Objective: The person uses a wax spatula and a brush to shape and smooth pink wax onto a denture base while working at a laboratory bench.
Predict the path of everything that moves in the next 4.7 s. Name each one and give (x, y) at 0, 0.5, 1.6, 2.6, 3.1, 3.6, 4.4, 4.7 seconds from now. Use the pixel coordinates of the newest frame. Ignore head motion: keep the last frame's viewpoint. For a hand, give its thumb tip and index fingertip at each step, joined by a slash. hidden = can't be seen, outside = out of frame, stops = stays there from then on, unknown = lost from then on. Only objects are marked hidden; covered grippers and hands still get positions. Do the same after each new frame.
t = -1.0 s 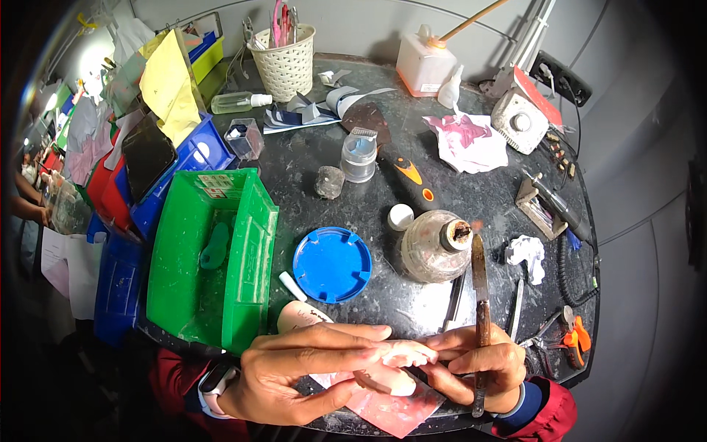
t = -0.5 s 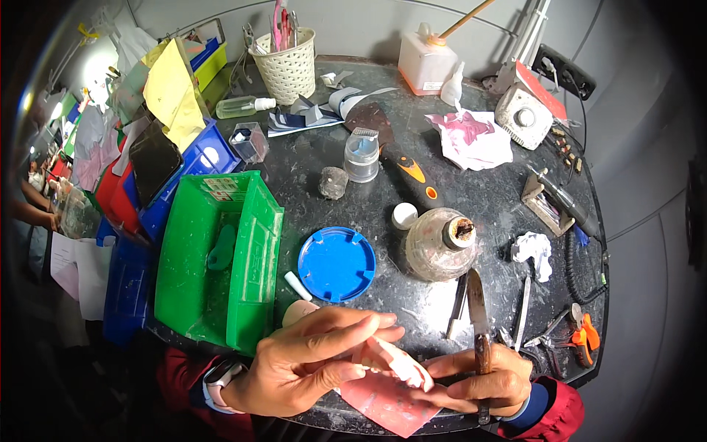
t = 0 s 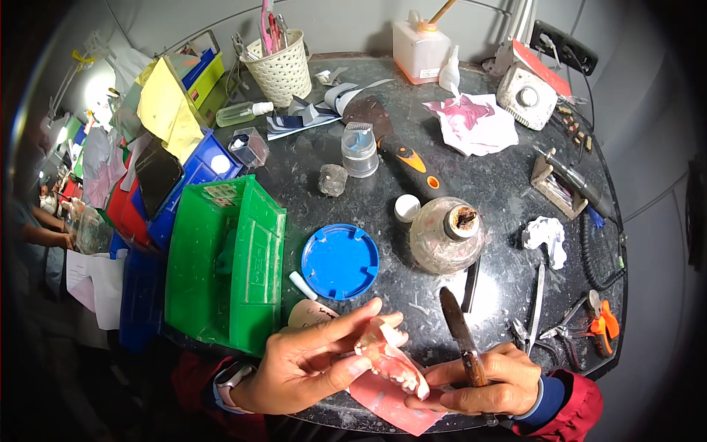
pink wax denture on plaster cast: (389, 359) (385, 362) (388, 381) (394, 365) (397, 367) (390, 372) (380, 366) (361, 355)
wooden-handled wax knife: (468, 354) (457, 366) (477, 360) (483, 358) (500, 356) (490, 354) (480, 355) (488, 341)
left hand: (361, 366)/(375, 300) (360, 364)/(378, 303) (348, 419)/(396, 317) (326, 386)/(376, 298) (332, 393)/(382, 304) (342, 424)/(381, 298) (355, 416)/(373, 306) (343, 399)/(352, 306)
right hand: (434, 403)/(440, 396) (437, 408)/(433, 406) (435, 411)/(441, 405) (439, 408)/(447, 400) (442, 408)/(458, 398) (438, 401)/(454, 394) (440, 405)/(448, 394) (436, 405)/(461, 384)

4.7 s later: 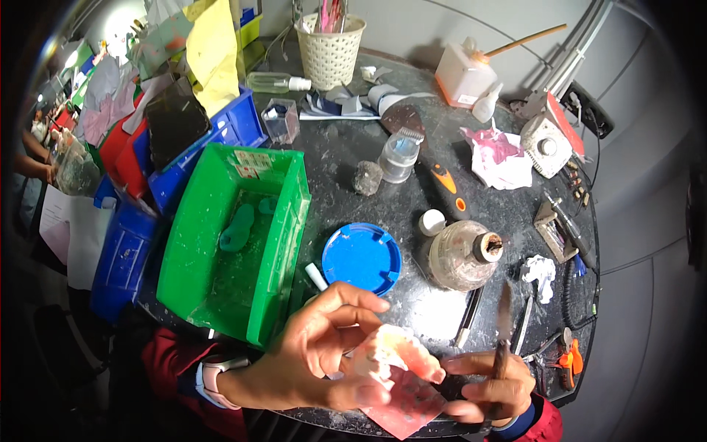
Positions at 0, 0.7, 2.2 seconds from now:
pink wax denture on plaster cast: (392, 356) (363, 400) (306, 398)
wooden-handled wax knife: (502, 351) (422, 336) (422, 336)
slim metal wax carver: (524, 326) (524, 326) outside
left hand: (375, 400)/(381, 307) (324, 434)/(358, 341) (334, 430)/(281, 359)
right hand: (442, 408)/(469, 389) (525, 365)/(517, 351) (340, 431)/(346, 429)

